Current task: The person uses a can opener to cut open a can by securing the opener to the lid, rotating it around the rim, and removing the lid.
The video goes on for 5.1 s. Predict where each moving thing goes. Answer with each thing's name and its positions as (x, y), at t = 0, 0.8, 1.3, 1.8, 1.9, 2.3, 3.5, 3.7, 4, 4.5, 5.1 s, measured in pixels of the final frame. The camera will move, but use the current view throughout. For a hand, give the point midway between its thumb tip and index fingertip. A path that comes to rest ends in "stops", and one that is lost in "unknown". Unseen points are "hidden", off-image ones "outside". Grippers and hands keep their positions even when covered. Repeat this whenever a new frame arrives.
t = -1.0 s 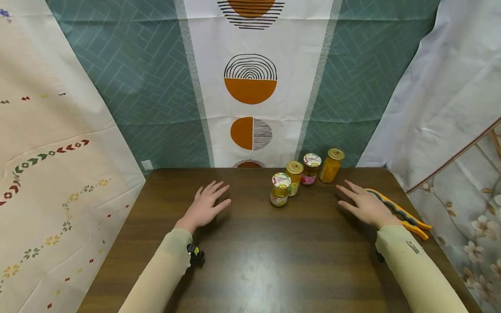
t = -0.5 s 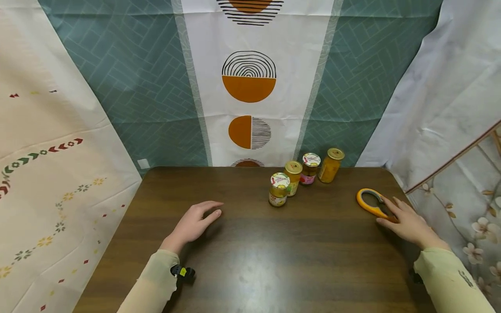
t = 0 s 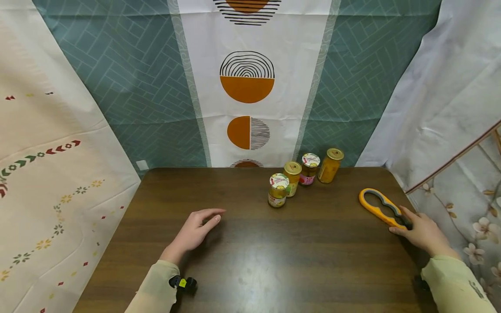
orange and gray jar opener: (388, 211) (390, 213) (395, 216) (411, 206) (410, 200) (401, 175) (344, 177) (322, 186) (309, 200) (297, 208) (298, 209)
short glass jar of yellow food: (277, 194) (277, 194) (277, 194) (277, 194) (277, 194) (277, 194) (280, 194) (286, 201) (287, 209) (281, 214) (282, 216)
white printed jar lid: (279, 181) (279, 181) (279, 181) (279, 181) (279, 181) (279, 181) (284, 182) (293, 190) (300, 194) (295, 200) (296, 204)
left hand: (219, 214) (224, 217) (223, 217) (236, 202) (244, 192) (262, 184) (286, 193) (292, 198) (296, 206) (293, 209) (291, 213)
right hand: (395, 217) (398, 223) (402, 227) (400, 220) (395, 214) (379, 194) (344, 187) (327, 191) (314, 198) (301, 198) (307, 205)

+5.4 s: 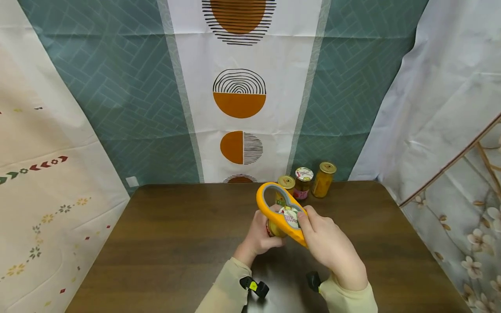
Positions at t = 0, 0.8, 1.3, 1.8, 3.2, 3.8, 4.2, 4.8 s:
orange and gray jar opener: (288, 217) (293, 211) (287, 206) (285, 212) (296, 207) (311, 195) (312, 196) (302, 198)
short glass jar of yellow food: (275, 230) (280, 226) (275, 221) (275, 227) (274, 233) (264, 206) (228, 204) (175, 209)
white printed jar lid: (290, 217) (295, 210) (289, 206) (287, 212) (298, 208) (312, 197) (313, 198) (303, 200)
left hand: (285, 227) (290, 220) (289, 216) (287, 226) (280, 234) (271, 208) (234, 205) (180, 205)
right hand: (297, 217) (297, 204) (291, 208) (289, 217) (302, 217) (315, 206) (317, 206) (307, 208)

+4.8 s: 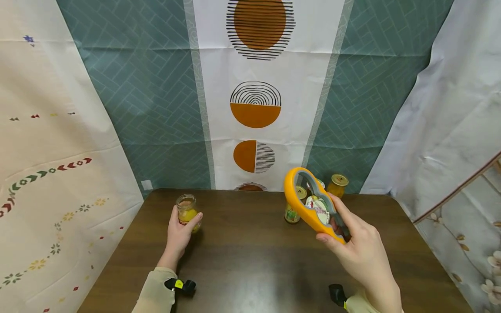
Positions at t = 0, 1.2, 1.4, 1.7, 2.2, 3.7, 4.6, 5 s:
orange and gray jar opener: (316, 207) (311, 210) (309, 210) (311, 210) (312, 210) (305, 214) (290, 227) (291, 227)
white printed jar lid: (318, 209) (313, 211) (312, 212) (313, 212) (313, 212) (308, 216) (293, 228) (294, 228)
left hand: (193, 209) (188, 211) (185, 210) (183, 211) (181, 209) (270, 203) (290, 215) (289, 216)
right hand: (322, 217) (315, 218) (314, 219) (315, 218) (316, 219) (310, 222) (297, 233) (298, 233)

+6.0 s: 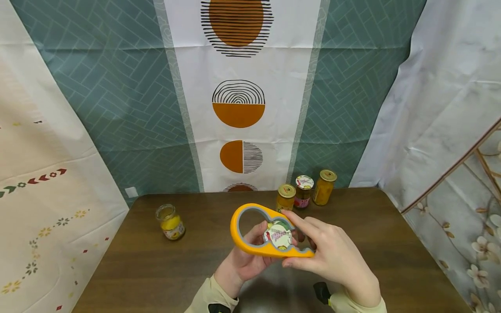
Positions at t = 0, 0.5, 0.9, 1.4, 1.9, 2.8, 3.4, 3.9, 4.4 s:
orange and gray jar opener: (274, 234) (273, 234) (275, 235) (281, 225) (286, 219) (287, 218) (291, 218) (299, 215) (313, 206)
white printed jar lid: (278, 236) (276, 236) (278, 235) (273, 228) (258, 232) (182, 250) (174, 250) (175, 250) hidden
left hand: (275, 224) (273, 226) (276, 225) (272, 224) (257, 224) (186, 254) (175, 257) (175, 257) (201, 234)
right hand: (282, 239) (281, 241) (283, 240) (288, 232) (292, 227) (295, 226) (298, 226) (305, 224) (317, 216)

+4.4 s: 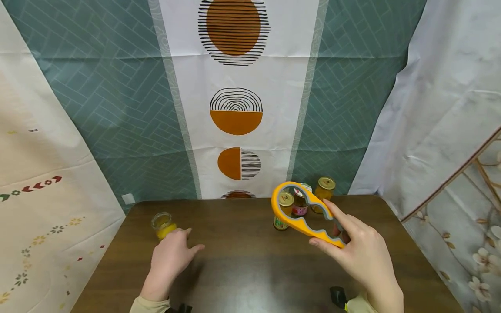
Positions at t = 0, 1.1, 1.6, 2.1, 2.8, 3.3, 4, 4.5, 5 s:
orange and gray jar opener: (310, 216) (323, 208) (324, 207) (324, 207) (325, 209) (325, 208) (317, 209) (301, 215) (294, 221)
slim glass jar with green label: (283, 214) (281, 211) (282, 208) (283, 207) (285, 209) (285, 210) (279, 213) (284, 220) (287, 228)
gold metal jar lid: (286, 199) (283, 199) (283, 198) (284, 198) (283, 200) (284, 201) (279, 204) (287, 210) (296, 218)
left hand: (197, 242) (279, 210) (287, 209) (287, 211) (286, 213) (286, 214) (284, 217) (292, 231) (295, 237)
right hand: (315, 225) (329, 216) (330, 216) (331, 216) (332, 217) (330, 216) (322, 217) (308, 221) (307, 217)

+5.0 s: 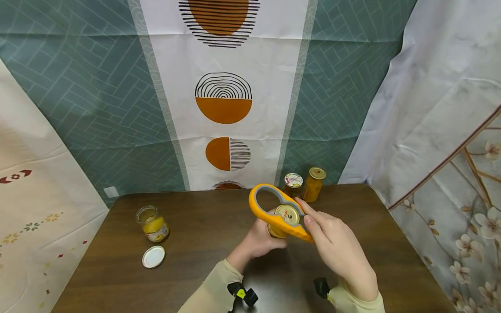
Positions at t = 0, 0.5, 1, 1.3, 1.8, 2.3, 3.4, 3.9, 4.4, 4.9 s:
orange and gray jar opener: (285, 215) (288, 218) (288, 217) (286, 217) (287, 219) (289, 219) (284, 231) (294, 213) (301, 212) (296, 217)
slim glass jar with green label: (277, 230) (279, 231) (279, 230) (278, 230) (279, 233) (281, 233) (279, 250) (279, 237) (250, 222) (204, 213)
gold metal jar lid: (287, 215) (291, 218) (290, 218) (287, 217) (289, 220) (290, 220) (287, 231) (296, 216) (304, 214) (297, 219)
left hand: (286, 230) (287, 232) (288, 229) (288, 229) (290, 231) (290, 232) (282, 255) (286, 245) (254, 225) (206, 216)
right hand: (298, 210) (299, 213) (300, 213) (296, 211) (297, 215) (297, 213) (289, 236) (297, 224) (304, 222) (298, 226)

